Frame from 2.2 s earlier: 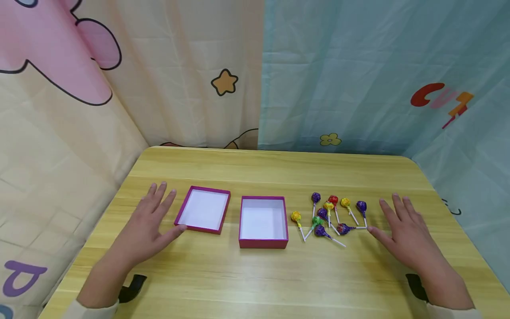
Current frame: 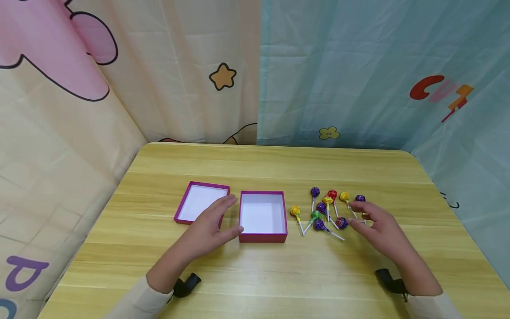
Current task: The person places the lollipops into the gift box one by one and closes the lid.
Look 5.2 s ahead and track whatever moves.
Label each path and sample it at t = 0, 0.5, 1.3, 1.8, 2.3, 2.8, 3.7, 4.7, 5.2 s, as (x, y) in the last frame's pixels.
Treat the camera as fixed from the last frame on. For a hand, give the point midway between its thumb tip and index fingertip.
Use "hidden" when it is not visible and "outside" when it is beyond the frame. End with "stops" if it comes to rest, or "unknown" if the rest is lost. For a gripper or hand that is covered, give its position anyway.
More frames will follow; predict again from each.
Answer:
purple lollipop: (322, 227) (322, 227) (322, 227) (319, 224) (318, 224) (319, 224) (319, 217) (315, 204) (308, 195)
right hand: (348, 213) (337, 215) (322, 222) (318, 226) (315, 226) (316, 226) (317, 220) (312, 207) (305, 199)

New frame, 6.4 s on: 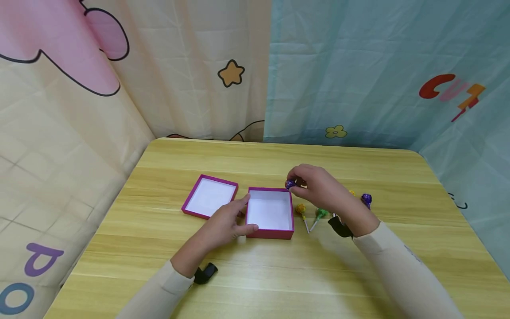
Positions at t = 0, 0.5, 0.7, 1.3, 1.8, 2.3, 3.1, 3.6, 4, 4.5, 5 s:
purple lollipop: (291, 184) (280, 181) (276, 179) (265, 176) (259, 177) (258, 186) (254, 189) (254, 191) (258, 196) (261, 199) (255, 198)
right hand: (287, 189) (275, 186) (271, 184) (259, 180) (254, 181) (254, 191) (250, 193) (252, 196) (255, 200) (257, 204) (251, 202)

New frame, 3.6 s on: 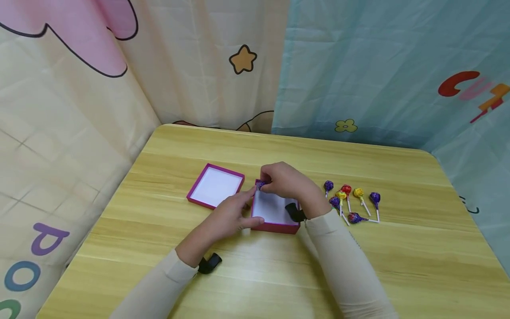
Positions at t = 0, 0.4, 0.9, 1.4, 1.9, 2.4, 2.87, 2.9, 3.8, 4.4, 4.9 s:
purple lollipop: (261, 184) (265, 189) (268, 193) (262, 191) (261, 195) (261, 195) (265, 193) stops
right hand: (259, 189) (262, 194) (264, 198) (257, 196) (257, 198) (258, 197) (264, 189) (266, 188) (306, 196) (306, 204) (306, 206)

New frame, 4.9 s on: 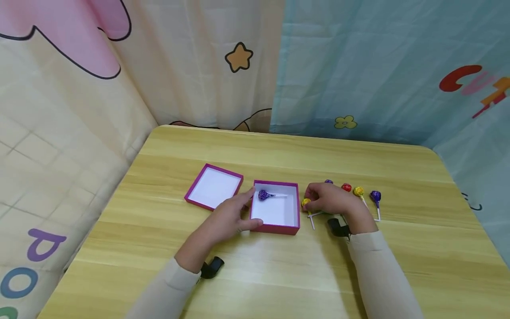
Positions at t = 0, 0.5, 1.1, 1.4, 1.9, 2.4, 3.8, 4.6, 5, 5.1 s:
yellow lollipop: (307, 205) (306, 201) (310, 187) (308, 182) (291, 177) (278, 178) (260, 196) stops
right hand: (305, 206) (303, 202) (306, 186) (306, 181) (290, 177) (277, 179) (258, 197) stops

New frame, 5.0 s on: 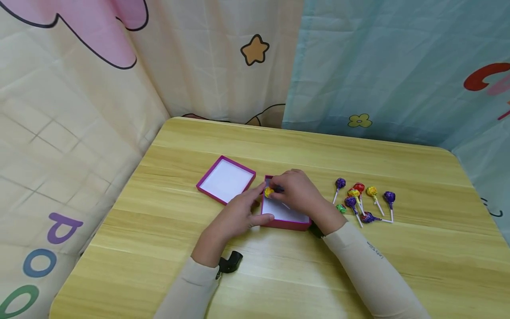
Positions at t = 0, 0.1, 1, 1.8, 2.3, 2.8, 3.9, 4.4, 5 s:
right hand: (267, 194) (267, 194) (268, 195) (276, 186) (320, 178) (336, 194) (341, 209) (337, 210) (336, 202)

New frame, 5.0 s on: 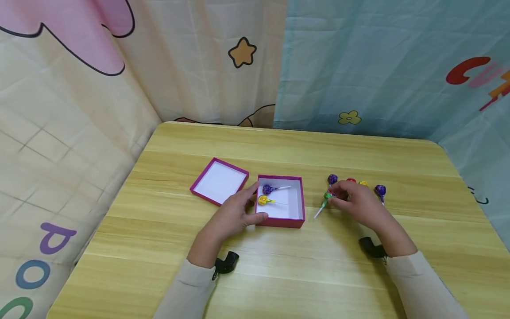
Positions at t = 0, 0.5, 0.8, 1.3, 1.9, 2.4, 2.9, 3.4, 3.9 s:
green lollipop: (327, 198) (324, 187) (319, 180) (297, 175) (276, 180) (267, 186) (266, 190) stops
right hand: (328, 198) (323, 186) (318, 180) (295, 175) (273, 180) (263, 187) (260, 193) (260, 193) (265, 189)

